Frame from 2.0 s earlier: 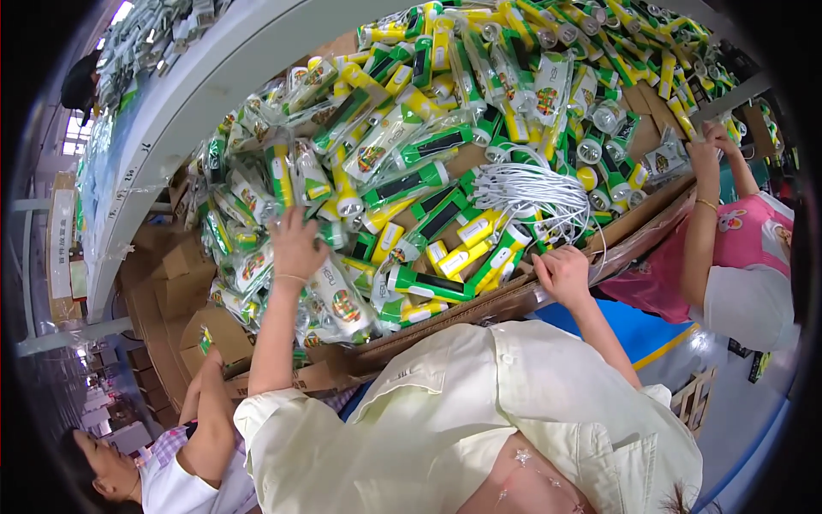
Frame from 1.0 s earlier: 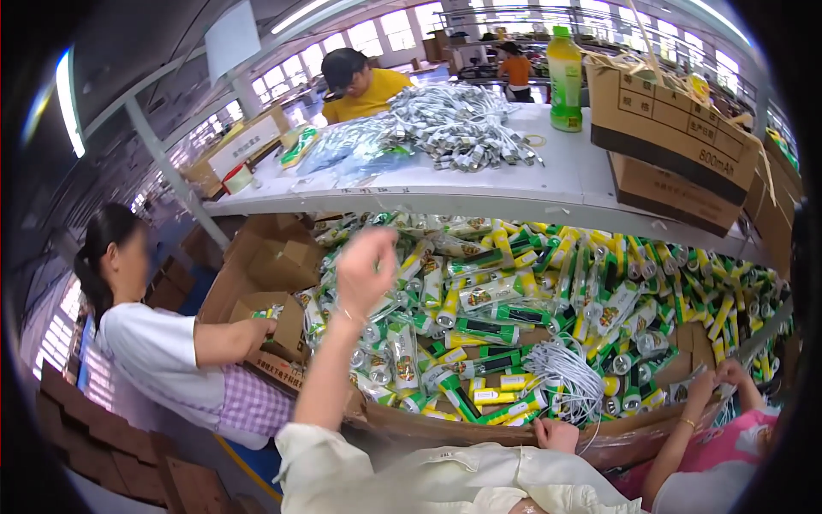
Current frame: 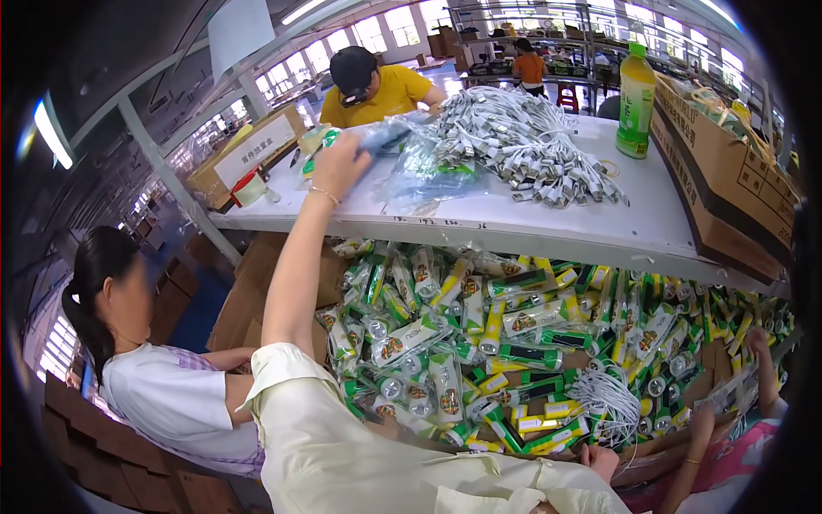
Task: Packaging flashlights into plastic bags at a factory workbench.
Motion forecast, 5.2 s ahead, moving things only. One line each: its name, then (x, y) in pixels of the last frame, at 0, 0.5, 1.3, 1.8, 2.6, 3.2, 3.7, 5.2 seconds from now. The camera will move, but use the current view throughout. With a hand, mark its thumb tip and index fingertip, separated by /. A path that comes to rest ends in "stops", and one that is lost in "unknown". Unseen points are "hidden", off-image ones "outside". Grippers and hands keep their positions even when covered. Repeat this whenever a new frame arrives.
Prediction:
stack of clear printed plastic bags: (381, 134) (338, 115) (497, 381) (537, 387) (565, 402) (549, 405) (539, 409) (537, 408)
stack of clear printed plastic bags: (430, 173) (430, 173) hidden hidden hidden hidden (426, 176) (482, 221)
left hand: (369, 150)/(366, 136) (275, 106)/(268, 101) (399, 349)/(394, 338) (520, 397)/(513, 389) (415, 370)/(422, 376) (399, 323)/(395, 309) (410, 152)/(380, 151) (374, 215)/(362, 172)
right hand: (583, 448)/(587, 458) (581, 443)/(585, 448) (542, 410)/(556, 380) (554, 432)/(564, 412) (615, 413)/(614, 396) (598, 406)/(602, 389) (580, 423)/(607, 394) (592, 398)/(612, 335)

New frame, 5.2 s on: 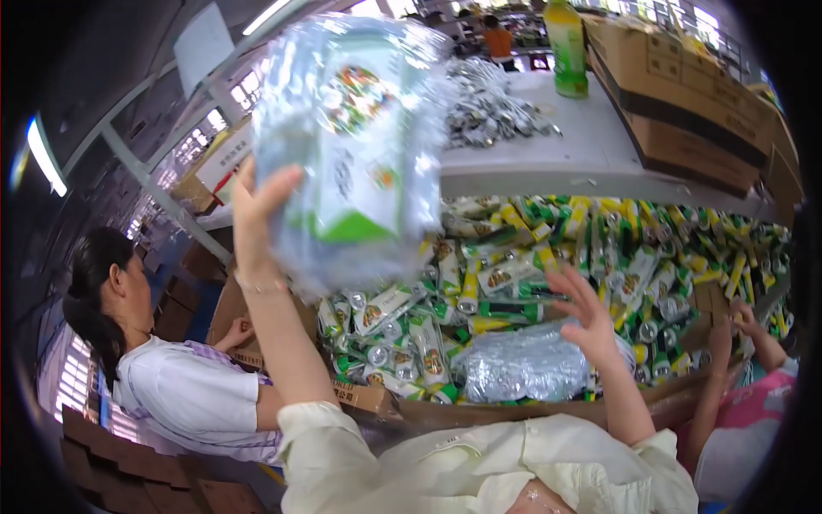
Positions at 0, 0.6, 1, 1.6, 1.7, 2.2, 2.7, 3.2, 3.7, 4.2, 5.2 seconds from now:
stack of clear printed plastic bags: (353, 152) (562, 321) (558, 322) (542, 331) (546, 332) (571, 344) (619, 318) (701, 247) (678, 317) (683, 325) (683, 325)
left hand: (292, 176)/(287, 148) (498, 337)/(496, 317) (483, 343)/(476, 327) (493, 345)/(484, 327) (499, 343)/(492, 326) (540, 336)/(538, 306) (529, 363)/(517, 369) (501, 366)/(494, 381) (506, 361)/(509, 362) (327, 175)/(305, 144) (316, 168)/(318, 163)
right hand: (557, 329)/(569, 264) (588, 323)/(576, 310) (591, 329)/(589, 316) (585, 333)/(592, 335) (591, 333)/(592, 335) (580, 335)/(582, 323) (646, 310)/(640, 305) (695, 285)/(710, 272) (672, 354)/(682, 338) (642, 343)/(650, 326) (586, 315)/(589, 297)

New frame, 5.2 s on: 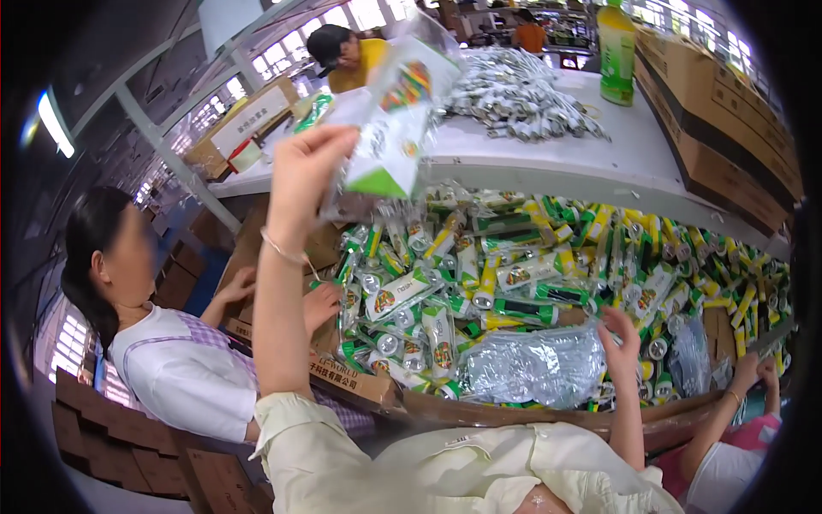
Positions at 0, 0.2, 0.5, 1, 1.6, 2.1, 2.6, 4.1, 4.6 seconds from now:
single printed plastic bag: (396, 122) (485, 217) (525, 302) (613, 290) hidden hidden hidden hidden hidden
left hand: (346, 142)/(348, 137) (437, 233)/(440, 226) (489, 292)/(494, 282) (432, 284)/(436, 267) (538, 384)/(555, 370) (564, 373)/(577, 360) (718, 93)/(712, 47) (656, 177)/(660, 146) (520, 369)/(518, 351)
right hand: (602, 329)/(607, 310) (588, 303)/(597, 273) (616, 263)/(619, 238) (666, 301)/(668, 297) (531, 380)/(523, 358) (576, 378)/(569, 375) unknown

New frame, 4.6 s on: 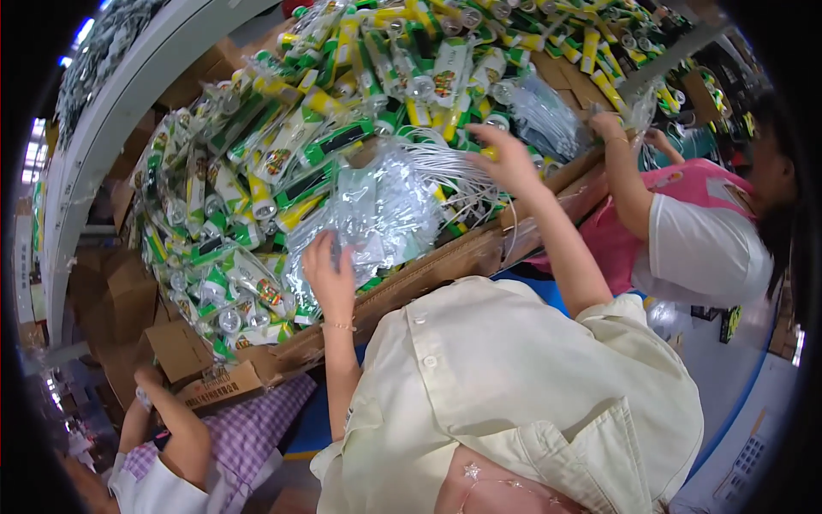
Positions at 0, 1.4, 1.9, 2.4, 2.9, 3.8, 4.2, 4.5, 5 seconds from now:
single printed plastic bag: hidden hidden hidden (352, 248) (354, 255) (200, 270) (152, 275) (117, 326) (289, 139)
bagged green and yellow flashlight: (447, 75) (447, 75) (447, 75) (447, 75) (449, 77) (250, 158) (176, 213) hidden hidden
left hand: (350, 246)/(334, 230) (352, 240)/(345, 234) (356, 253)/(351, 249) (330, 259)/(328, 258) (304, 281)/(300, 279) (355, 96)/(362, 93) (190, 252)/(187, 244) (148, 302)/(145, 298) (328, 142)/(337, 138)
right hand: (471, 155)/(472, 133) (361, 230)/(355, 226) (402, 229)/(397, 230) (407, 238)/(397, 237) (439, 65)/(454, 52) (370, 81)/(371, 80) (175, 208)/(182, 202) (208, 180)/(209, 143) (507, 80)/(524, 88)

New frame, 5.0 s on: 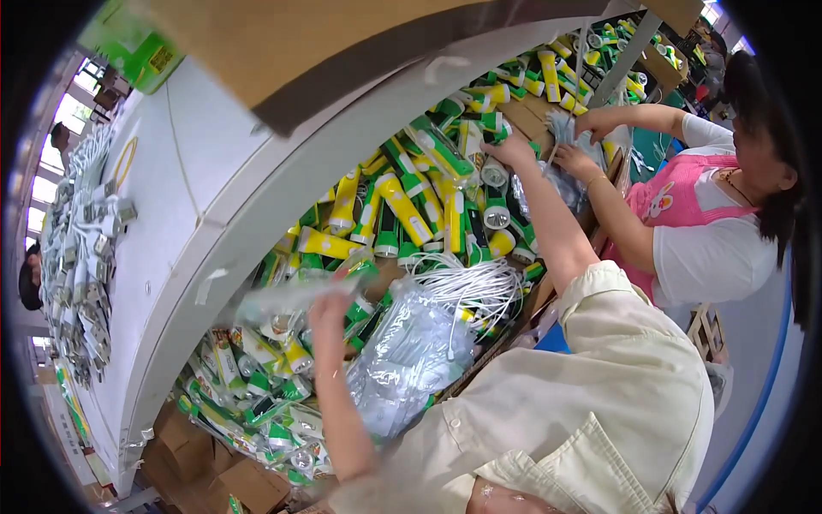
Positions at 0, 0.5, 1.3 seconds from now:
single printed plastic bag: (298, 298) (443, 127) (295, 288)
bagged green and yellow flashlight: (443, 152) (462, 163) (314, 293)
left hand: (339, 292)/(344, 280) (441, 144)/(444, 147) (296, 287)/(300, 273)
right hand: (482, 144)/(500, 143) (480, 153)/(496, 154) (313, 251)/(306, 226)

